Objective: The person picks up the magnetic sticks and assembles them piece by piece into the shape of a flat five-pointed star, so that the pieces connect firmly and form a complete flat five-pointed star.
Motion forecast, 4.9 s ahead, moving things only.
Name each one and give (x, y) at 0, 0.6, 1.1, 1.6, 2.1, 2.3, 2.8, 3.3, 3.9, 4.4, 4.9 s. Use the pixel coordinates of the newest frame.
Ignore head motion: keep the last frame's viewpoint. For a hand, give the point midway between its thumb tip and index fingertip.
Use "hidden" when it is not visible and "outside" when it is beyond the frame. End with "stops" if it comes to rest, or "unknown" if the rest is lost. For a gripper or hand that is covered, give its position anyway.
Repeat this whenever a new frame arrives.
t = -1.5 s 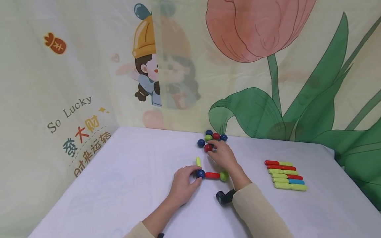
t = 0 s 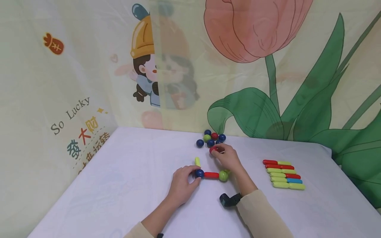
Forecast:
magnetic stick and ball assembly: (211, 175) (210, 178) (205, 180) (200, 182) stops
red magnetic ball: (213, 151) (214, 159) (211, 170) (214, 163) (218, 162) (218, 163) (217, 166) stops
right hand: (213, 149) (213, 159) (210, 169) (213, 163) (217, 160) (217, 162) (221, 163) (236, 167) (257, 172) (276, 177) (281, 187)

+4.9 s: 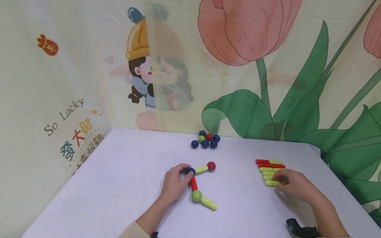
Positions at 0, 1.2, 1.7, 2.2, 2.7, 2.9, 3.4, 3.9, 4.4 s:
lime green magnetic stick: (273, 183) (270, 180) (254, 170) (230, 169) (222, 170) (222, 170) (222, 172) (221, 171) (217, 167)
right hand: (273, 185) (270, 183) (252, 173) (229, 172) (221, 172) (221, 173) (222, 176) (223, 174) (210, 195)

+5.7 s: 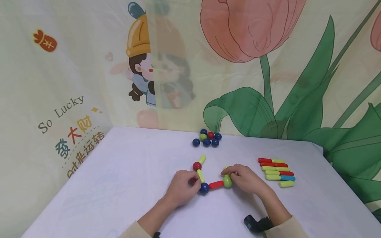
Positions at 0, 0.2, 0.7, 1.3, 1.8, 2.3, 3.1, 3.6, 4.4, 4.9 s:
dark blue magnetic ball: (215, 143) (215, 143) (215, 143) (215, 143) (215, 143) (215, 143) (215, 143) (220, 149) (212, 157) (211, 156)
left hand: (199, 181) (194, 173) (197, 162) (199, 162) stops
right hand: (224, 177) (220, 178) (218, 179) (220, 179) (219, 181) (220, 167) (219, 144) (218, 149) (213, 156) (219, 157)

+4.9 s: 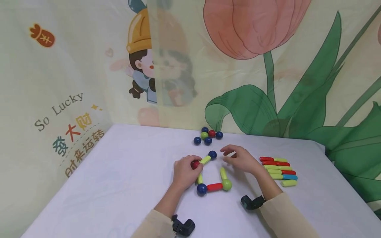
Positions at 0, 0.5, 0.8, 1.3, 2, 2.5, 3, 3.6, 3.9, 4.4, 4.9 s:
magnetic stick and ball assembly: (214, 187) (214, 187) (214, 187) (214, 187) (212, 184) (219, 190) (224, 193) stops
red magnetic ball: (195, 165) (195, 165) (195, 164) (195, 164) (193, 164) (196, 176) (197, 182) (197, 185) stops
lime green magnetic stick: (205, 160) (205, 160) (205, 159) (205, 160) (201, 159) (200, 166) (200, 172) (201, 175) stops
dark blue magnetic ball: (213, 155) (213, 155) (213, 155) (213, 155) (207, 153) (203, 159) (203, 162) stops
lime green magnetic stick: (289, 183) (289, 183) (289, 183) (289, 183) (287, 185) (291, 186) (280, 177) (237, 163) (225, 160) (213, 163) (213, 163)
right hand: (221, 156) (243, 164) (260, 170) (277, 171) (285, 181) (285, 189) (278, 178) (236, 163) (223, 161) (214, 162) (221, 174)

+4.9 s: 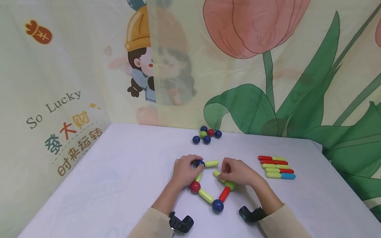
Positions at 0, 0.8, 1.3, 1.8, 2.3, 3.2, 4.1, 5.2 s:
magnetic stick and ball assembly: (224, 194) (234, 191) (227, 195) stops
dark blue magnetic ball: (207, 139) (207, 139) (207, 139) (207, 139) (207, 139) (203, 141) (210, 137) (227, 152)
right hand: (220, 175) (225, 173) (224, 175) (221, 153) (209, 139) (204, 141) (210, 138) (225, 154)

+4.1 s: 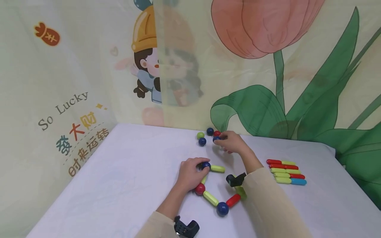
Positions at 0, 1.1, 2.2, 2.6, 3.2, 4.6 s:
dark blue magnetic ball: (217, 139) (234, 155) (235, 165) (232, 166) stops
right hand: (216, 140) (232, 157) (233, 166) (230, 167) stops

